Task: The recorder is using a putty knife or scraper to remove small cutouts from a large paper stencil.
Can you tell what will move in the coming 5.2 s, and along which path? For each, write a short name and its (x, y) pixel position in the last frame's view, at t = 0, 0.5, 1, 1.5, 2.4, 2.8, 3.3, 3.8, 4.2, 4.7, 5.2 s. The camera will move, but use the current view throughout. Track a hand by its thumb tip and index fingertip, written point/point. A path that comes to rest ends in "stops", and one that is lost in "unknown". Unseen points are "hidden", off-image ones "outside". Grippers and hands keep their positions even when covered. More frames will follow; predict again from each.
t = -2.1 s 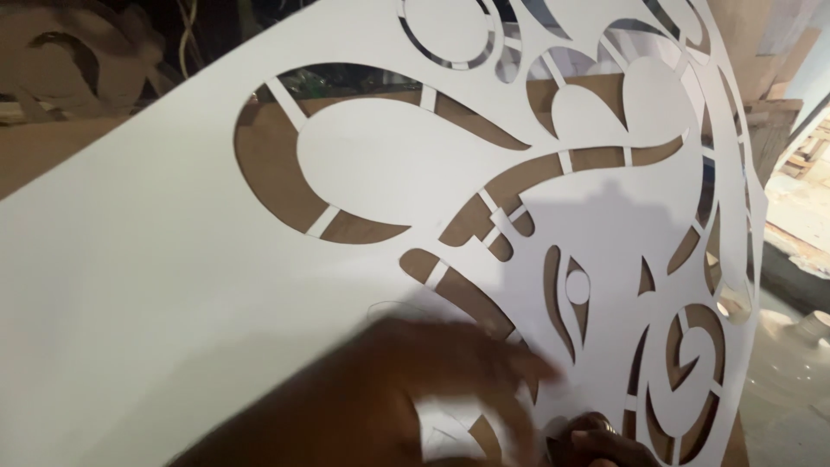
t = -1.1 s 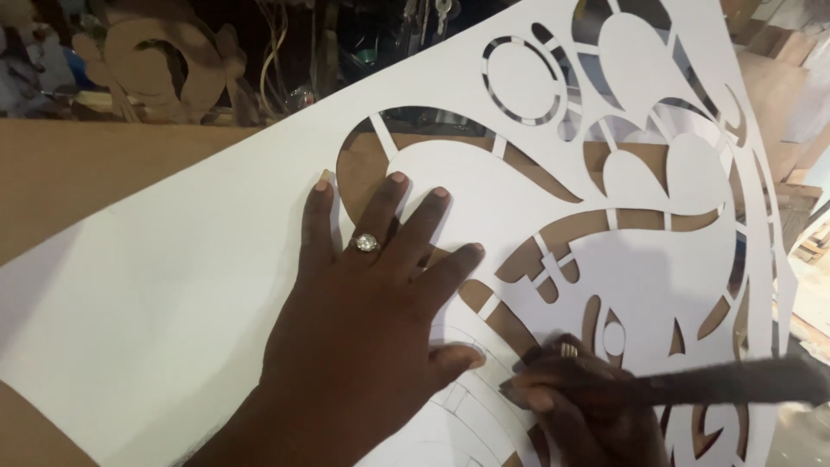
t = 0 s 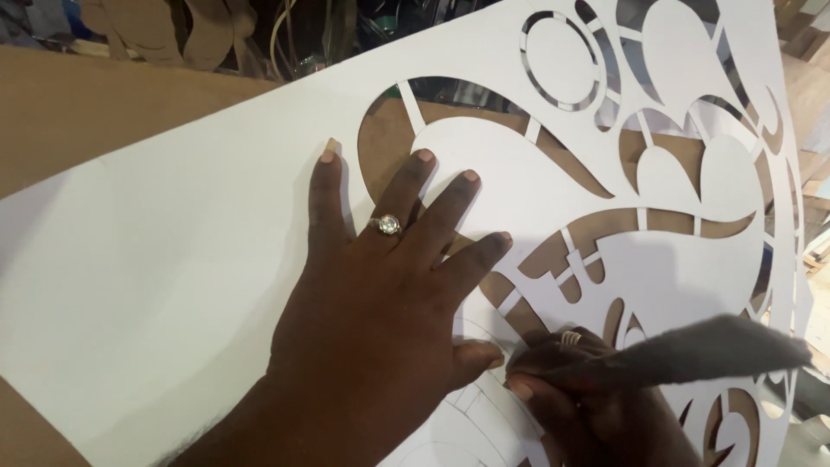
long flat metal scraper blade: (668, 357) (663, 366) (666, 377) (674, 394) (702, 372) (692, 331) (682, 328) (671, 328) (671, 342) (681, 362) (682, 369)
right hand: (524, 388)/(522, 378) (528, 398)/(525, 389) (532, 408)/(530, 400) (543, 415)/(535, 402) (558, 395)/(558, 393) (535, 349)/(534, 344) (531, 363)/(530, 349) (531, 370)/(531, 363) (538, 381)/(539, 376) (554, 403)/(550, 386) (558, 410)/(562, 394)

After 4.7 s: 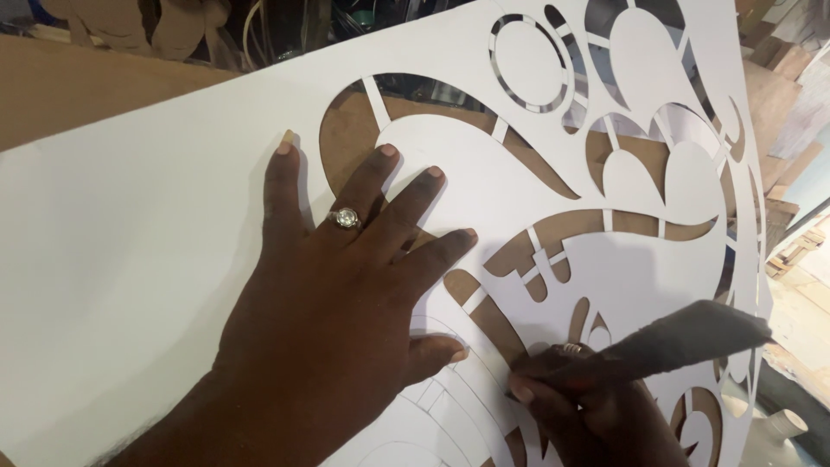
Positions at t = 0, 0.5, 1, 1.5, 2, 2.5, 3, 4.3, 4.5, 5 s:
long flat metal scraper blade: (646, 352) (647, 358) (676, 378) (671, 430) (641, 368) (647, 365) (652, 358) (664, 370) (664, 368) (673, 392)
left hand: (455, 355)/(459, 235) (456, 350)/(459, 231) (457, 354)/(457, 243) (474, 391)/(484, 312) (478, 348)/(473, 274) (475, 346)/(472, 271) (472, 347)/(468, 269) (467, 347)/(467, 264) stops
right hand: (526, 395)/(523, 378) (530, 402)/(535, 386) (544, 402)/(548, 395) (540, 399)/(534, 395) (514, 370)/(510, 357) (525, 373)/(532, 334) (511, 373)/(508, 353) (521, 383)/(527, 367) (519, 384)/(525, 369) (549, 381)/(545, 377)

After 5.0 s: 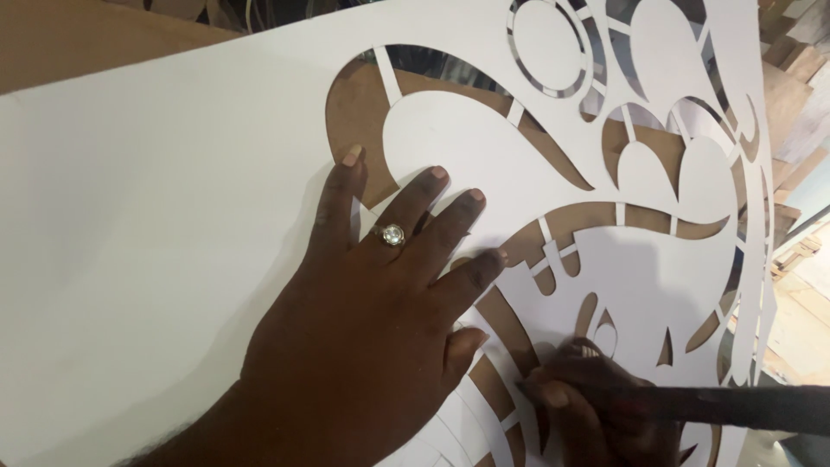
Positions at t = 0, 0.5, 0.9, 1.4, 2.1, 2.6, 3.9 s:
long flat metal scraper blade: (685, 403) (675, 390) (674, 407) (674, 407) (669, 409) (674, 415) (684, 402)
right hand: (556, 384)/(551, 379) (533, 376)/(529, 365) (530, 382)/(526, 363) (537, 381)/(533, 362) (539, 380)/(538, 373) (541, 383)/(540, 372) (534, 384)/(536, 381)

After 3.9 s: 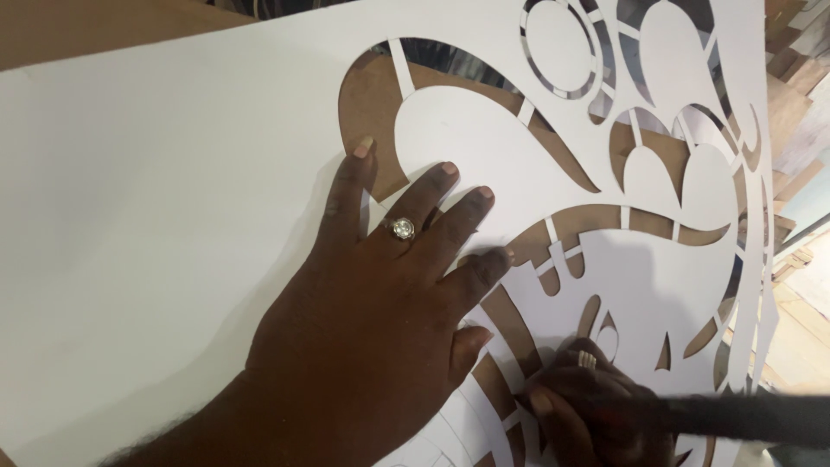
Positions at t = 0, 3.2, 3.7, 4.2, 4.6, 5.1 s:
large white paper stencil: (490, 241) (490, 241) (490, 241) (509, 241) (526, 242) (548, 242)
long flat metal scraper blade: (685, 414) (641, 401) (649, 401) (668, 402) (672, 403) hidden
right hand: (534, 391)/(536, 387) (526, 360)/(519, 356) (533, 362)/(523, 356) (550, 363)/(537, 359) (573, 358)/(552, 330) (532, 424)/(507, 382)

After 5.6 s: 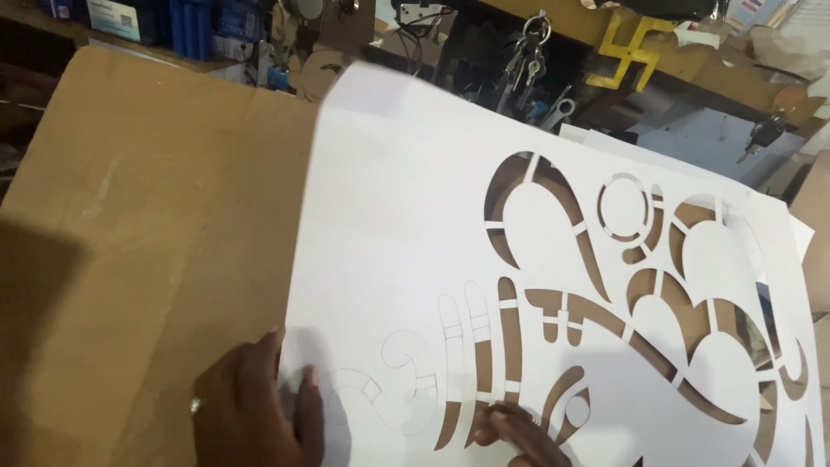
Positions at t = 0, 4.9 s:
large white paper stencil: (519, 285) (462, 273)
right hand: (517, 439)/(495, 415) (485, 399)/(495, 402)

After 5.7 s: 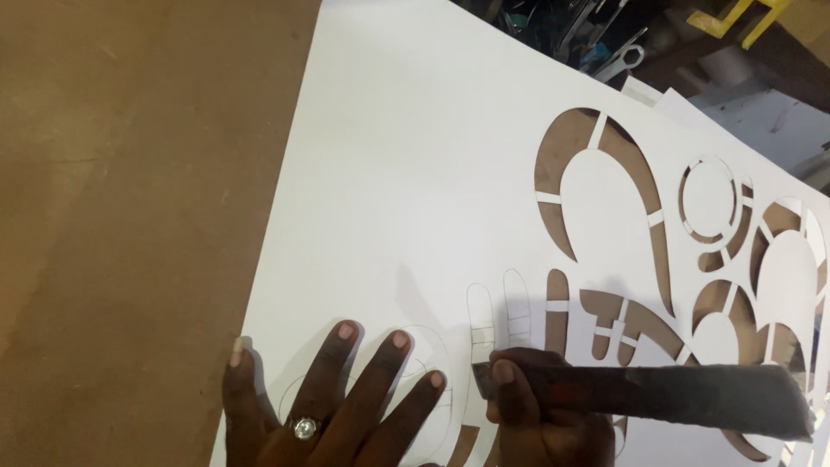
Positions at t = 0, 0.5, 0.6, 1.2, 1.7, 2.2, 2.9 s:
long flat metal scraper blade: (645, 393) (642, 367) (641, 353) (624, 359) (623, 365) (615, 376) (641, 425)
right hand: (496, 353)/(504, 360) (497, 346)/(495, 362) (495, 346)/(495, 359) (484, 356)/(491, 363) (487, 371)/(496, 375) (489, 385)/(498, 388) (511, 392)/(514, 390)

